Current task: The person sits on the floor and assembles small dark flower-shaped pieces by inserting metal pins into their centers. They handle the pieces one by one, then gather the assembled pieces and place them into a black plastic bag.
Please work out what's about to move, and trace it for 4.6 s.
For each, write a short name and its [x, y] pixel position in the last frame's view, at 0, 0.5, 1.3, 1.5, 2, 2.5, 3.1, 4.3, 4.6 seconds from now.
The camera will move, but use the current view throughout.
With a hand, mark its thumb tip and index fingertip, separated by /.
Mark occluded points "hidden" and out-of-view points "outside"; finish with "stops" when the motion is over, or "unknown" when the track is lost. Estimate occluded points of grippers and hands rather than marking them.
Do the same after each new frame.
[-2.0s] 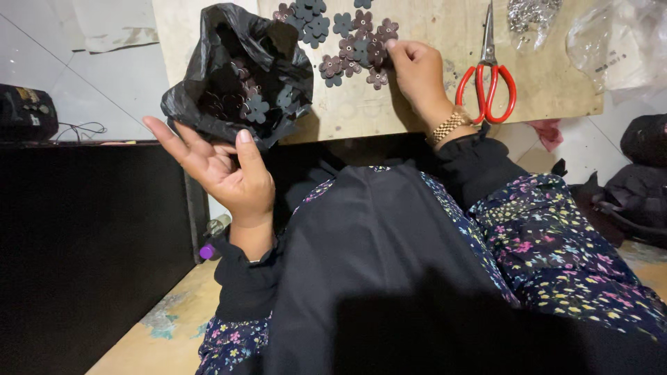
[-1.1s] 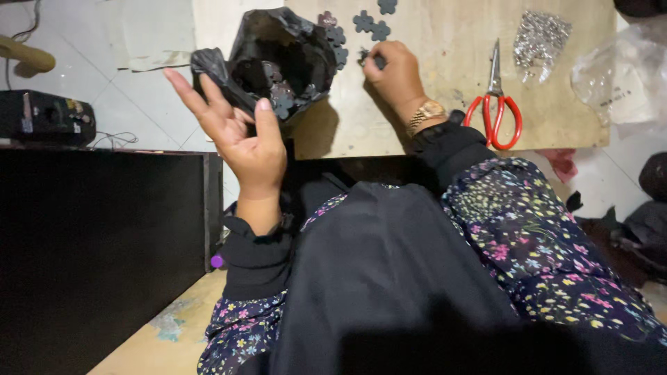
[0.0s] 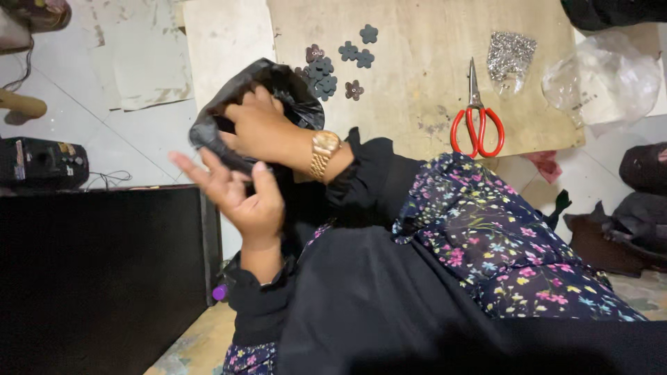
black plastic bag: [261, 109] [235, 127] [252, 126] [257, 123] [247, 122] [209, 136] [238, 140] [248, 134] [251, 130]
bunch of dark grey flower pieces: [320, 78] [320, 78] [323, 82] [346, 59] hidden hidden hidden hidden hidden
small bunch of grey and brown flower pieces: hidden hidden hidden hidden [363, 94] [363, 94] [319, 84] [364, 108] [366, 104]
left hand: [258, 163]/[212, 151] [220, 165]/[131, 170] [245, 171]/[156, 174] [253, 170]/[167, 168] [243, 174]/[155, 177] [183, 163]/[91, 174] [217, 173]/[136, 178] [242, 172]/[157, 173] [250, 174]/[164, 173]
right hand: [224, 130]/[228, 117] [340, 33]/[359, 9] [319, 86]/[322, 80] [331, 57]/[337, 60] [210, 145]/[202, 103] [344, 107]/[365, 61] [307, 90]/[314, 78] [349, 106]/[359, 102] [354, 102]/[365, 104]

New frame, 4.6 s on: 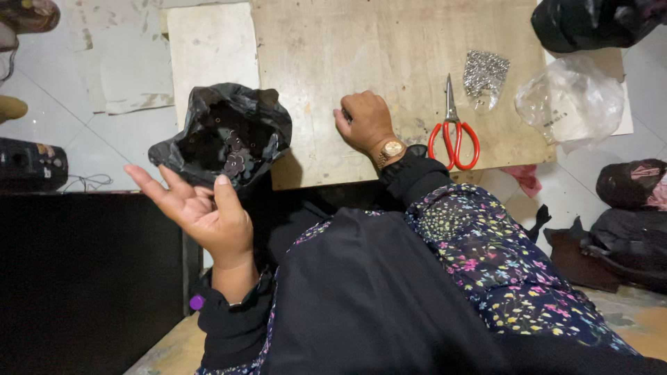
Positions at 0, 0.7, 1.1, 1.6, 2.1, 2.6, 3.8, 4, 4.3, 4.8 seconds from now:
black plastic bag: [226, 135] [235, 132] [240, 137] [216, 141] [165, 171] [166, 219] [267, 155] [294, 107] [311, 119] [302, 120]
small bunch of grey and brown flower pieces: [345, 115] [345, 121] [372, 114] hidden hidden hidden hidden hidden hidden hidden
left hand: [223, 180]/[133, 175] [239, 175]/[150, 168] [253, 184]/[174, 175] [221, 191]/[129, 194] [145, 221]/[43, 247] [150, 255]/[8, 283] [238, 188]/[128, 180] [272, 145]/[163, 126] [291, 165]/[216, 133] [252, 142]/[225, 105]
right hand: [335, 113]/[346, 115] [335, 118]/[348, 121] [376, 72]/[376, 82] [179, 157]/[185, 140] [339, 106]/[346, 84] [279, 175]/[277, 131] [351, 128]/[360, 99] [358, 118]/[381, 85] [368, 108]/[376, 92] [364, 81]/[369, 76]

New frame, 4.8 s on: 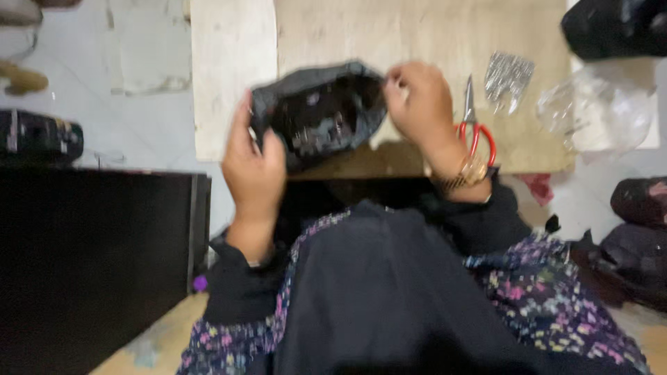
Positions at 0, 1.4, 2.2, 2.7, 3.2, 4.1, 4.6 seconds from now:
black plastic bag: [318, 112] [318, 170] [332, 128] [336, 132] [323, 143] [330, 134] [367, 90]
left hand: [267, 131]/[243, 92] [315, 132]/[320, 121] [325, 135]/[314, 127] [311, 138]/[303, 130] [279, 118]/[277, 119] [278, 128]/[289, 114] [306, 99]/[270, 78]
right hand: [383, 77]/[389, 72] [318, 160]/[313, 143] [330, 109]/[332, 100] [329, 151]/[324, 138] [345, 173]/[344, 166] [335, 176]/[354, 132] [367, 126]/[412, 86]

